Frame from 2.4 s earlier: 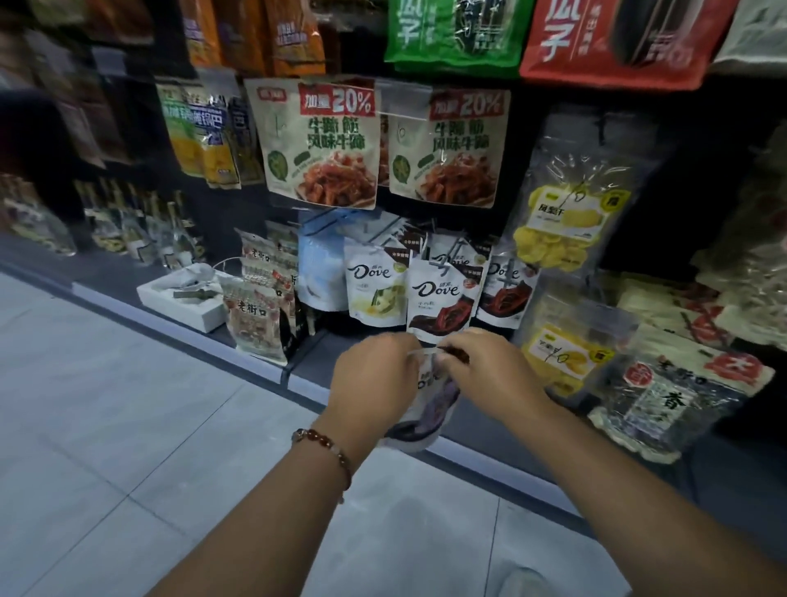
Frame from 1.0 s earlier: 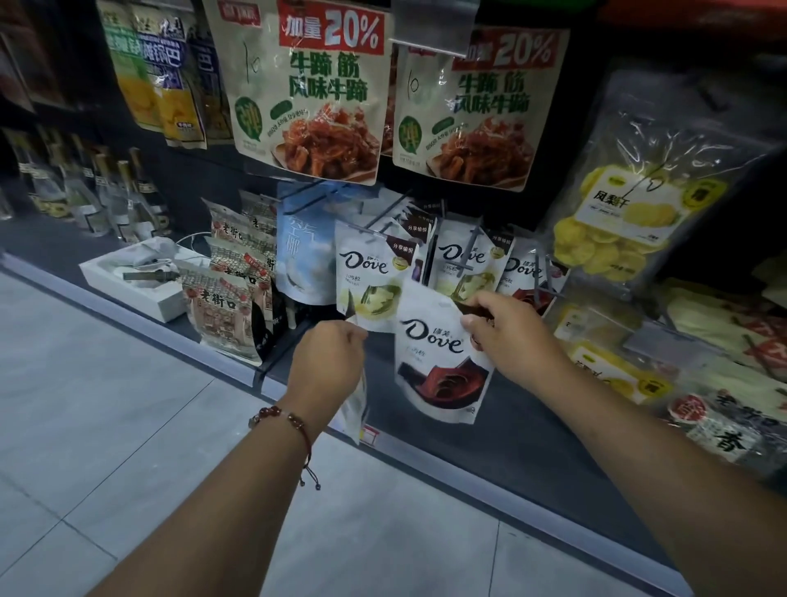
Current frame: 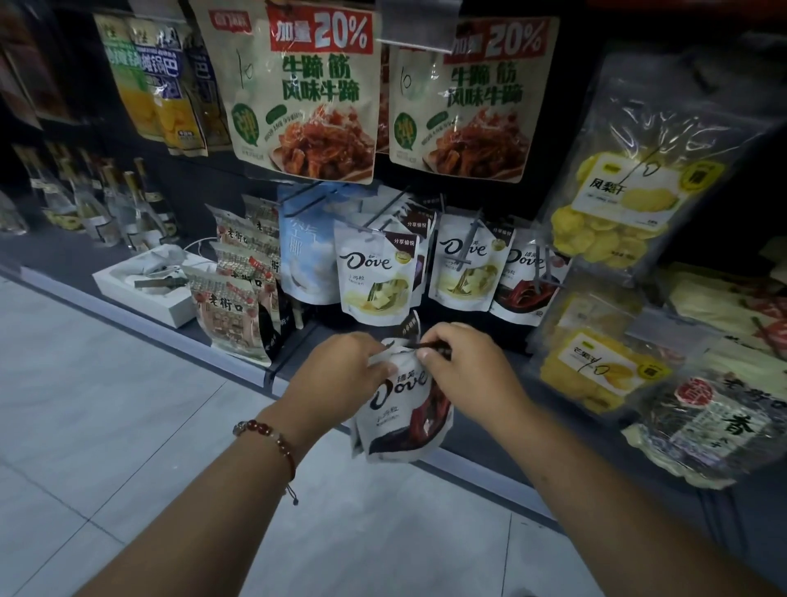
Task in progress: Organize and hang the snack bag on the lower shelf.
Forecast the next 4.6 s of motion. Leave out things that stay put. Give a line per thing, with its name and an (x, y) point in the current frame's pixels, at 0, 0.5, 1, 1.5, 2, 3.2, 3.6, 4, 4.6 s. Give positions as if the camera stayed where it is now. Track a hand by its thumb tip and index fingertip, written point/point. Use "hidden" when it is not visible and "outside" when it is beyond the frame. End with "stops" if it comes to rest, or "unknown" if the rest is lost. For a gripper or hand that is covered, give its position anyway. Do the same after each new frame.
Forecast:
purple and white Dove chocolate pouch: hidden hidden hidden hidden hidden (361, 397) (404, 454) (428, 451) (429, 406)
red and white Dove chocolate pouch: (403, 404) (320, 378) (327, 366) (340, 369) (370, 375) (393, 389) (457, 444) (487, 443) (549, 349)
pale green and white Dove chocolate pouch: (375, 275) (375, 275) (369, 275) (398, 310) (448, 336) (457, 303) stops
left hand: (398, 359)/(384, 367) (315, 344)/(325, 306) (307, 332)/(313, 330) (319, 325)/(329, 330) (349, 333)/(357, 334) (395, 343)/(385, 351) (458, 383)/(433, 385) (473, 382)/(453, 391) (441, 365)/(425, 376)
right hand: (421, 345)/(419, 349) (381, 278)/(391, 240) (390, 243)/(389, 255) (413, 267)/(415, 278) (473, 291)/(468, 296) (421, 356)/(417, 318) (484, 363)/(489, 376) (519, 384)/(517, 389) (560, 314)/(555, 314)

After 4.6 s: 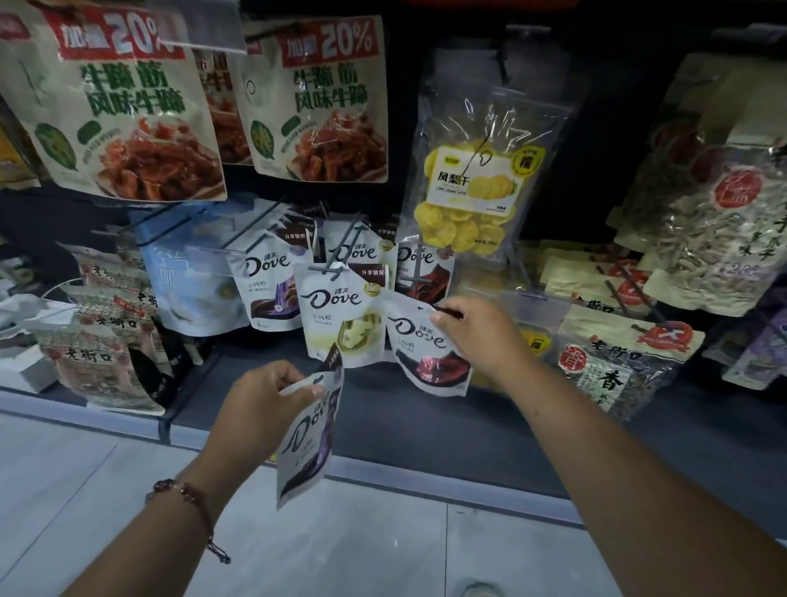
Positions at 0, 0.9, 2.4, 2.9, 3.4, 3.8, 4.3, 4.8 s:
purple and white Dove chocolate pouch: (309, 431) (314, 421) (269, 427) (254, 347) (247, 305) (272, 295) (246, 297) (254, 298)
red and white Dove chocolate pouch: (429, 345) (417, 321) (391, 324) stops
left hand: (319, 384)/(299, 400) (318, 375)/(299, 391) (231, 375)/(231, 384) (197, 355)/(189, 328) (197, 362)/(197, 345) (197, 361)/(195, 341) (178, 388)/(177, 371) (9, 347)/(7, 291)
right hand: (431, 308)/(431, 309) (435, 278)/(430, 288) (254, 377)/(256, 380) (243, 302)/(249, 309) (234, 261)/(236, 269) (264, 248)/(268, 256) (275, 313)/(269, 253) (227, 297)/(241, 213)

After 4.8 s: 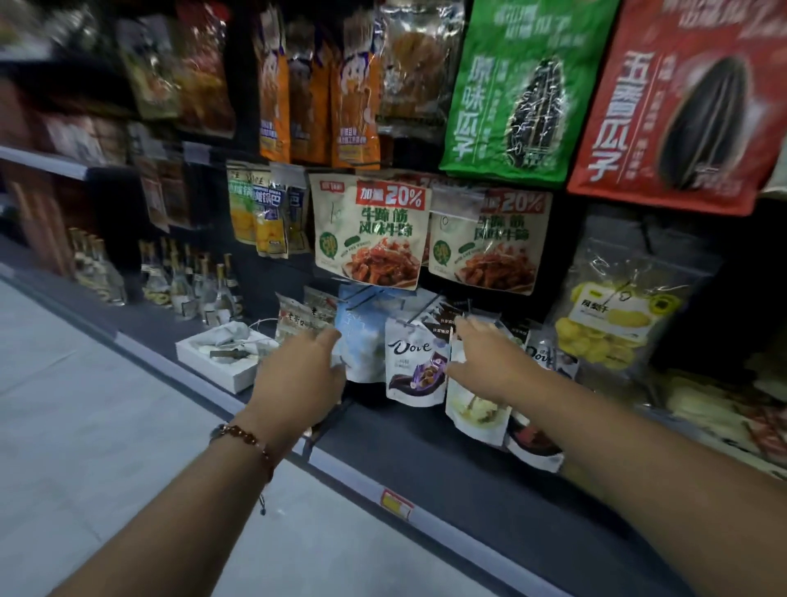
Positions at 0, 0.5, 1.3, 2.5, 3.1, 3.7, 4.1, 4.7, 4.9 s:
beef tendon snack bag with red 20% banner: (370, 231) (370, 231) (375, 233) (459, 343) (467, 350) (464, 348) (441, 343) (439, 287) (456, 262)
left hand: (341, 361)/(339, 331) (330, 340)/(322, 313) (350, 318)/(341, 304) (400, 352)/(403, 361) (424, 358)/(423, 347) (444, 362)/(437, 343) (419, 345)/(414, 339) (416, 286)/(413, 278) (427, 260)/(427, 253)
right hand: (444, 359)/(455, 310) (402, 310)/(410, 291) (412, 256)/(411, 261) (518, 329)/(513, 339) (547, 330)/(541, 345) (510, 333)/(514, 326) (482, 244)/(490, 196) (456, 182)/(469, 192) (457, 184)/(473, 193)

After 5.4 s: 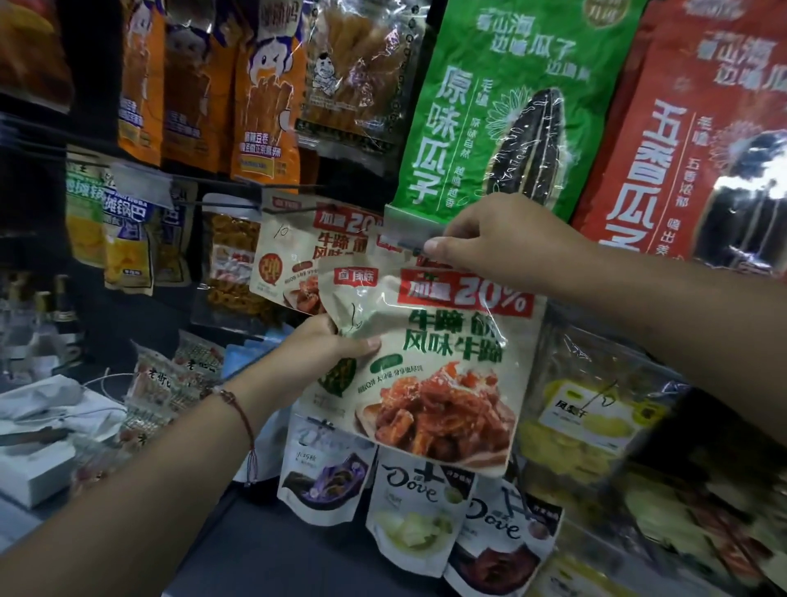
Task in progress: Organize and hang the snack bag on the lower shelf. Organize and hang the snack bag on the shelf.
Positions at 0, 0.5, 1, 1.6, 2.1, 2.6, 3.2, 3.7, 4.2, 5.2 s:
beef tendon snack bag with red 20% banner: (424, 363) (413, 329) (408, 330) (421, 325) (421, 325) hidden hidden hidden hidden hidden
left hand: (382, 342)/(382, 330) (388, 315)/(374, 318) (354, 351)/(329, 303) (607, 508)/(572, 373) outside outside outside outside outside outside
right hand: (421, 239)/(441, 261) (431, 245)/(445, 263) (463, 303)/(454, 240) outside unknown

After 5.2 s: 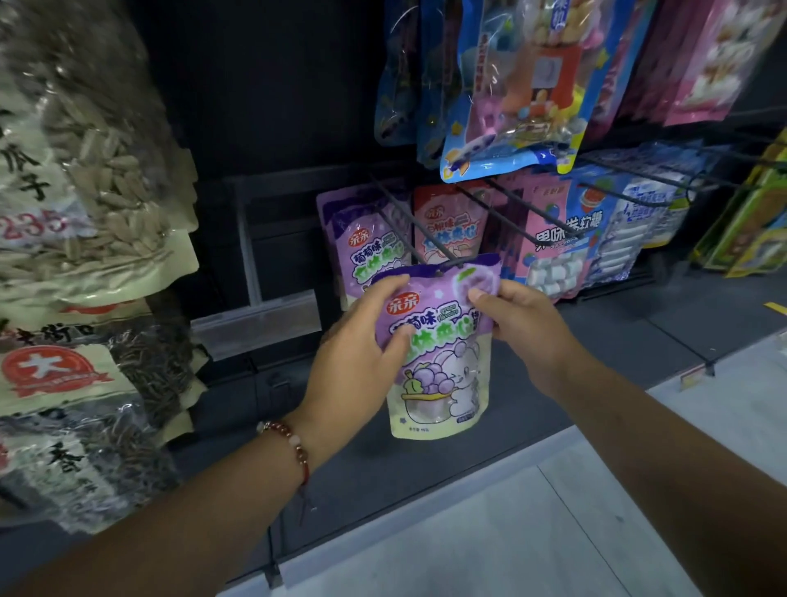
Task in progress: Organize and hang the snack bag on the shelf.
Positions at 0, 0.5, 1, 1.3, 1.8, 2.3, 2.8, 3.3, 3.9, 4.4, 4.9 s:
purple grape jelly pouch: (437, 348) (405, 301) (405, 295) (405, 295) (405, 295) (405, 295) (405, 295) (405, 295) hidden hidden hidden
left hand: (408, 324)/(404, 277) (389, 307)/(378, 241) (425, 425)/(432, 321) (621, 471)/(481, 209) unknown
right hand: (470, 291)/(457, 297) (442, 261)/(443, 268) (513, 339)/(546, 261) unknown

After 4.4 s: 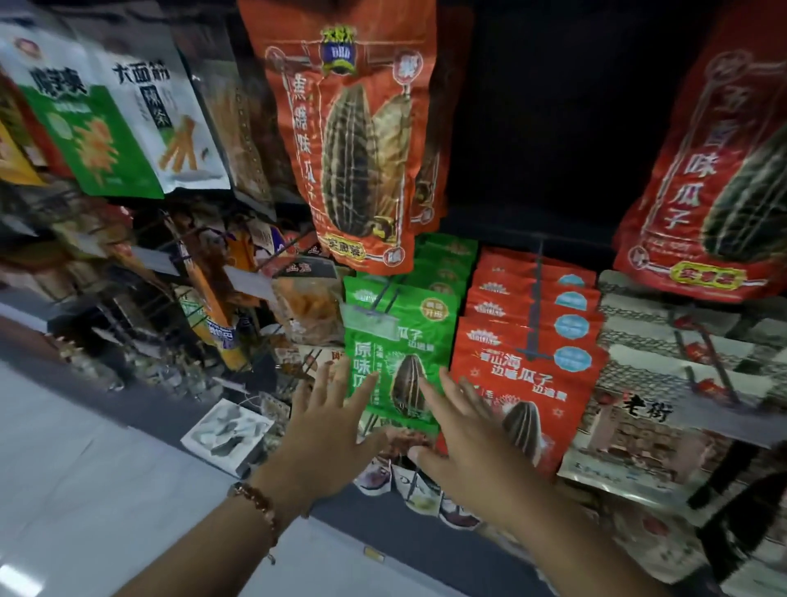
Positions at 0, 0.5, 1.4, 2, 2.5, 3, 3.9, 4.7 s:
red sunflower seed bag: (523, 396) (523, 396) (523, 396) (523, 396) (523, 396) (523, 396) (511, 381) (510, 394)
left hand: (393, 424)/(375, 364) (362, 389)/(366, 343) (372, 346)/(369, 298) (370, 342)/(361, 323) (346, 372)/(340, 325) (401, 423)/(421, 377) (502, 366)/(508, 313) (476, 408)/(467, 399)
right hand: (408, 437)/(419, 360) (388, 390)/(401, 330) (397, 351)/(420, 314) (415, 349)/(426, 358) (384, 373)/(419, 380) (445, 435)/(483, 387) (523, 370)/(557, 323) (527, 392)/(535, 400)

